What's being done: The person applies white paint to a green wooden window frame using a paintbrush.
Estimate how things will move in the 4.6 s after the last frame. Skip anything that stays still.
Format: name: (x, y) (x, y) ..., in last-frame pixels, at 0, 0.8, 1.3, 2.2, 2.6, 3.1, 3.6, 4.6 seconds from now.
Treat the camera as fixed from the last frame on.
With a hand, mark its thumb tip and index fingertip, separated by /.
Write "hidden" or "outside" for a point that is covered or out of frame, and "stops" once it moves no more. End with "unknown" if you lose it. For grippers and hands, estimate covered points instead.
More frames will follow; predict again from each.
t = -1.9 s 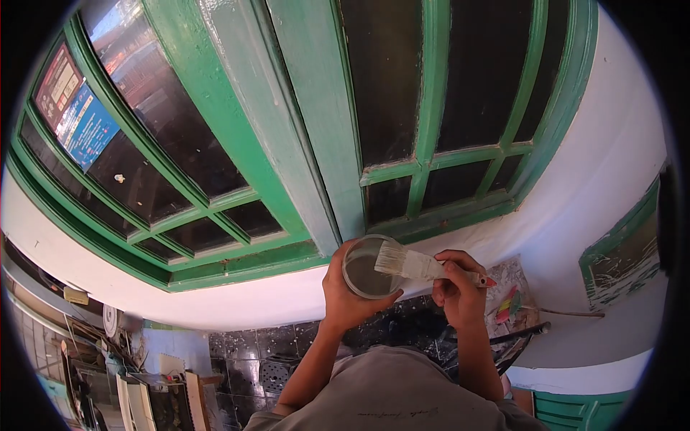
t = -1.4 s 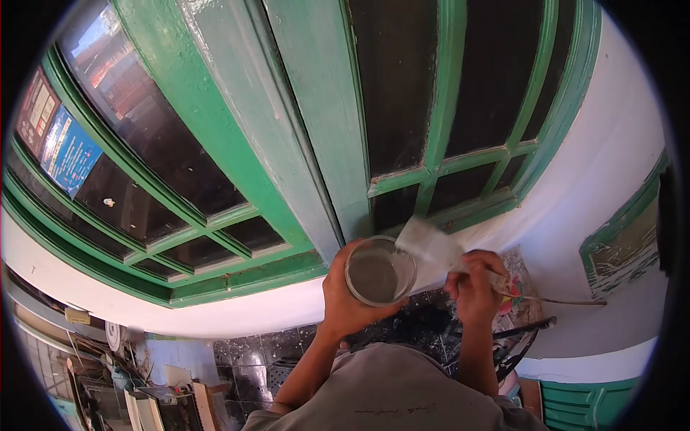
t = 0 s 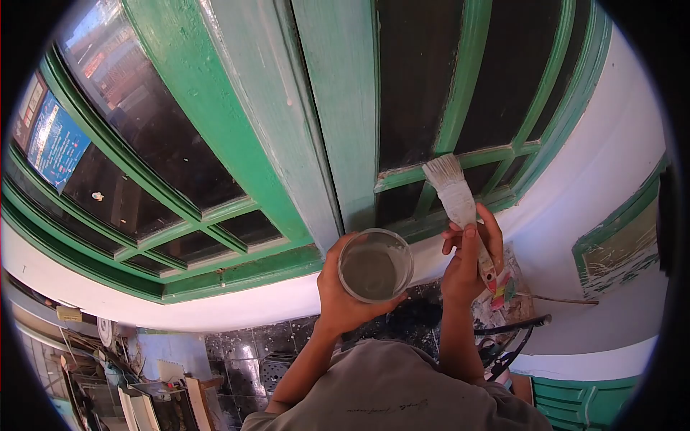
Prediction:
clear plastic paint cup: (375, 266) (357, 276) (360, 286) hidden hidden (336, 289) stops
paintbrush with red-tipped handle: (464, 213) (450, 223) (452, 224) (444, 226) (444, 226) (441, 226) (441, 225) (461, 229)
left hand: (401, 296)/(357, 236) (387, 304)/(340, 242) (393, 311)/(343, 254) unknown
right hand: (470, 227)/(477, 203) (453, 239)/(464, 214) (459, 238)/(465, 214) (453, 234)/(457, 216) (452, 235)/(455, 215) (449, 234)/(454, 215) (448, 231)/(454, 213) (473, 238)/(476, 219)

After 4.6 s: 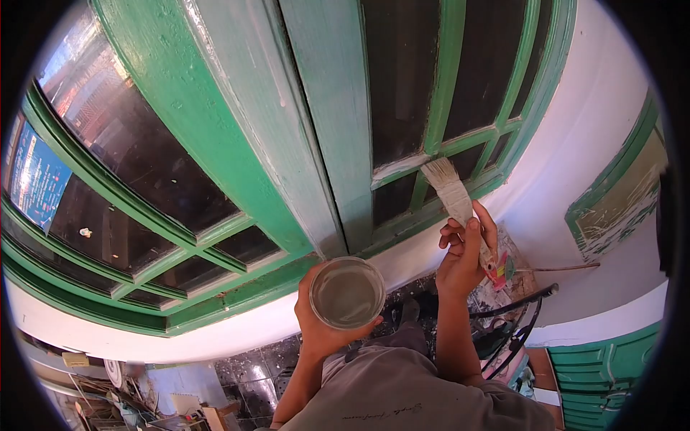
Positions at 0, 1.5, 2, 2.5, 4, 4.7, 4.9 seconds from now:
paintbrush with red-tipped handle: (461, 213) (462, 213) (467, 212) (455, 213) (458, 221) (439, 215) (443, 219)
left hand: (380, 319)/(329, 263) (386, 320)/(336, 265) (382, 323)/(331, 268) (377, 322)/(325, 269) (372, 323)/(323, 275) unknown
right hand: (475, 220)/(474, 201) (473, 221)/(471, 203) (480, 220)/(478, 200) (471, 221)/(466, 203) (468, 228)/(468, 204) (448, 221)/(449, 203) (456, 226)/(453, 208)

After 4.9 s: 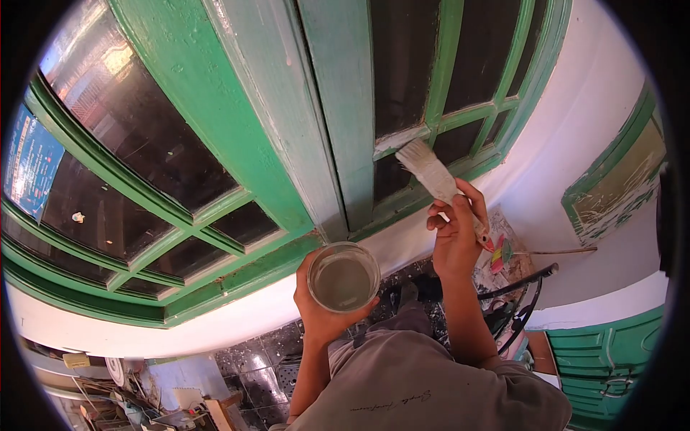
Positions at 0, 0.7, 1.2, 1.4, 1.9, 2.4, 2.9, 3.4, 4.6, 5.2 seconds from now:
paintbrush with red-tipped handle: (446, 191) (459, 183) (450, 186) (448, 181) (448, 182) (432, 186) (438, 189) (468, 180) (461, 184) (455, 183)
right hand: (460, 196)/(456, 180) (471, 191)/(467, 174) (462, 191)/(456, 174) (461, 185)/(455, 170) (461, 186)/(454, 171) (451, 188)/(439, 171) (446, 190)/(441, 172) (466, 184)/(473, 164) (455, 187)/(464, 165) (450, 191)/(456, 167)

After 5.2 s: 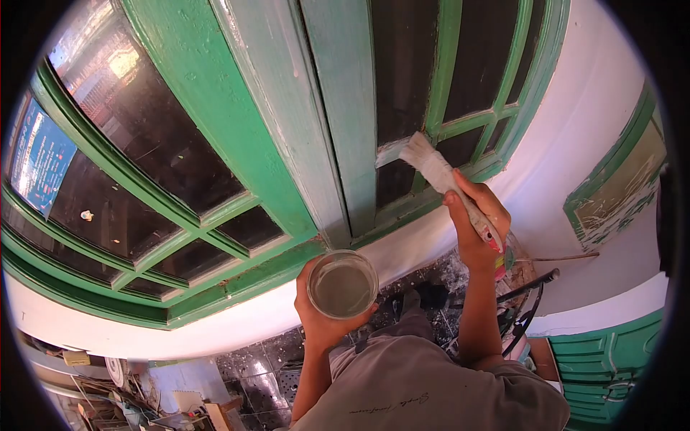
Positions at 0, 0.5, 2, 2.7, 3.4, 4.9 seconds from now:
clear plastic paint cup: (343, 284) (335, 288) (335, 290) (332, 288) (329, 289) (337, 293)
paintbrush with red-tipped handle: (454, 189) (428, 204) (447, 194) (428, 201) (410, 209) (430, 200)
left hand: (376, 304)/(325, 258) (371, 307)/(316, 262) (368, 310)/(311, 263) (366, 310)/(310, 262) (362, 311)/(307, 262) (370, 315)/(315, 266)
right hand: (449, 196)/(455, 173) (427, 211)/(435, 187) (459, 194)/(456, 182) (425, 211)/(428, 195) (406, 216)/(408, 203) (436, 210)/(436, 181)

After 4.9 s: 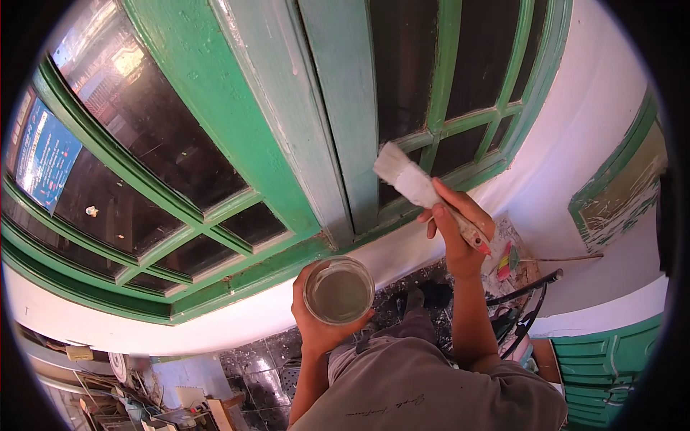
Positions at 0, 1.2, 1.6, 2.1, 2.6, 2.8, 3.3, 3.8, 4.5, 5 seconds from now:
clear plastic paint cup: (339, 290) (357, 279) (393, 260) (417, 237) (424, 229) (428, 229) (446, 232) (458, 241) (442, 255) (409, 280)
paintbrush with red-tipped handle: (431, 197) (517, 163) (491, 173) (503, 160) (516, 151) (506, 161) (507, 167) (528, 153) (508, 162) (451, 185)
left hand: (371, 312)/(317, 262) (393, 304)/(341, 247) (422, 285)/(375, 231) (445, 263)/(398, 210) (452, 256)/(406, 201) (455, 256)/(411, 201) (467, 259)/(429, 201) (478, 264)/(441, 211) (468, 282)/(425, 223) (437, 303)/(388, 248)
right hand: (438, 208)/(438, 178) (511, 167)/(519, 149) (489, 183)/(490, 156) (504, 169)/(507, 143) (514, 163)/(519, 138) (506, 171)/(510, 144) (503, 176)/(511, 149) (521, 159)/(531, 138) (505, 168)/(511, 144) (450, 197)/(455, 167)

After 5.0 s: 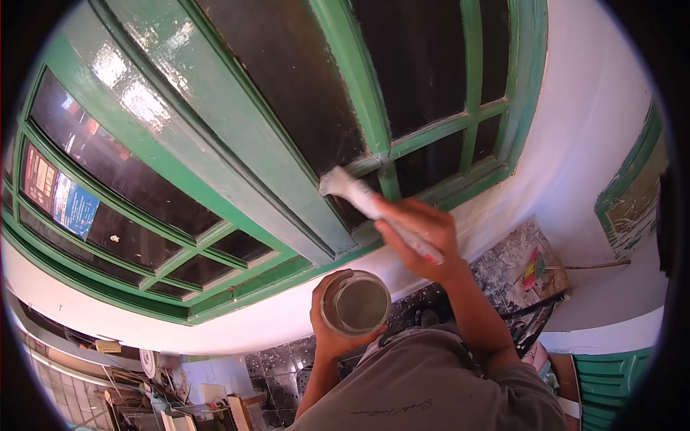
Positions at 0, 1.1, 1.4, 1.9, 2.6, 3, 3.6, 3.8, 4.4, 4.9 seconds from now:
clear plastic paint cup: (356, 303) (310, 313) (310, 311) (309, 310) (302, 311) (299, 310) (295, 308) (295, 307) (297, 304) hidden
paintbrush with red-tipped handle: (381, 214) (409, 212) (379, 214) (384, 207) (375, 218) (392, 207) (392, 201) (400, 199) (389, 200) (416, 199)
left hand: (386, 328)/(338, 272) (339, 340)/(296, 284) (338, 338)/(298, 282) (336, 336)/(296, 281) (331, 336)/(289, 283) unknown
right hand: (386, 225)/(380, 196) (405, 218)/(409, 192) (382, 220)/(387, 193) (390, 215)/(394, 192) (378, 219)/(380, 199) (397, 205)/(396, 190) (404, 196)/(398, 186) (409, 197)/(403, 185) (397, 198)/(396, 186) (419, 200)/(421, 184)

